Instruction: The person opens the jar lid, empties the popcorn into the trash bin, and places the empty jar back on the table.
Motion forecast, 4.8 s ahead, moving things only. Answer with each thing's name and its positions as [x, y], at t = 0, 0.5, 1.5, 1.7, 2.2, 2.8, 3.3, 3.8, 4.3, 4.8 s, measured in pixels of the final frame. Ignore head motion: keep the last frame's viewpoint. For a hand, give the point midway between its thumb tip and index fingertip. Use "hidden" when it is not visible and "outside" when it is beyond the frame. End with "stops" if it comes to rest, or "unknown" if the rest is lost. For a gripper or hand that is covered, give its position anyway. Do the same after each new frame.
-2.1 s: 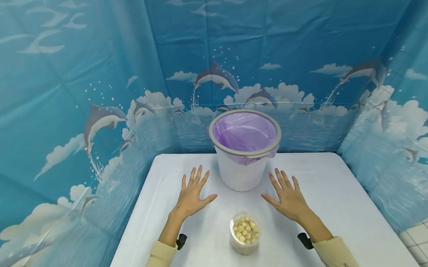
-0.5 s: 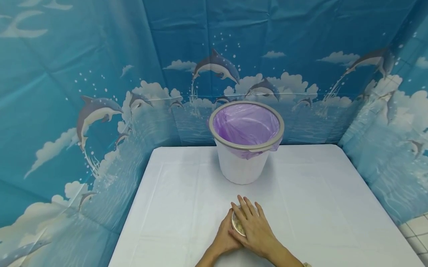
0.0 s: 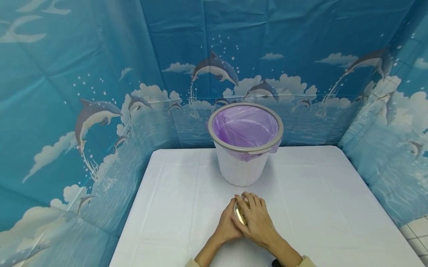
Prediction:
clear plastic jar: [241, 218] [240, 215] [230, 213] [232, 204] [229, 209] [234, 201] [230, 204] [222, 202] stops
clear round jar lid: [246, 210] [243, 204] [235, 202] [237, 194] [233, 198] [239, 191] [234, 196] [269, 192] [286, 197] [290, 204]
yellow popcorn: [241, 216] [240, 211] [230, 210] [232, 199] [229, 204] [233, 192] [230, 202] [222, 200] stops
left hand: [254, 212] [252, 205] [245, 201] [243, 196] [243, 200] [243, 194] [243, 200] [233, 198] unknown
right hand: [240, 206] [236, 204] [229, 203] [231, 190] [231, 201] [233, 183] [232, 196] [260, 189] [281, 194] [284, 202]

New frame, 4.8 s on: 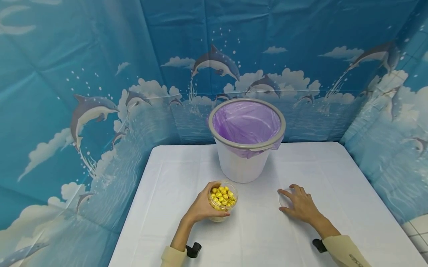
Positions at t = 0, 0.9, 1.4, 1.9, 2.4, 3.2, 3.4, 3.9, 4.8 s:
clear plastic jar: [221, 201] [213, 203] [208, 200] [185, 134] [205, 101] [215, 93] [217, 92] [217, 93] [219, 87]
yellow popcorn: [221, 198] [213, 200] [208, 197] [185, 133] [204, 103] [218, 96] [220, 97] [225, 104] [211, 79]
left hand: [232, 197] [223, 198] [217, 194] [192, 128] [213, 100] [236, 95] [236, 96] [236, 97] [240, 90]
right hand: [286, 199] [286, 109] [270, 111] [271, 112] [272, 114] stops

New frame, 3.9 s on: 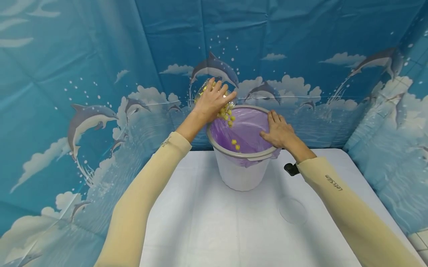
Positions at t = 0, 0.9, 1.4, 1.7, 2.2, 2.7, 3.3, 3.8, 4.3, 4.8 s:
clear plastic jar: [215, 99] [216, 94] [218, 97] [220, 96] [220, 95] [223, 94] [221, 93] [213, 92] [203, 100] [185, 110]
yellow popcorn: [223, 111] [208, 86] [211, 89] [212, 88] [212, 88] [237, 135] hidden hidden hidden hidden
left hand: [234, 103] [238, 97] [239, 98] [240, 99] [239, 99] [243, 100] [242, 99] [234, 101] [225, 104] [198, 110]

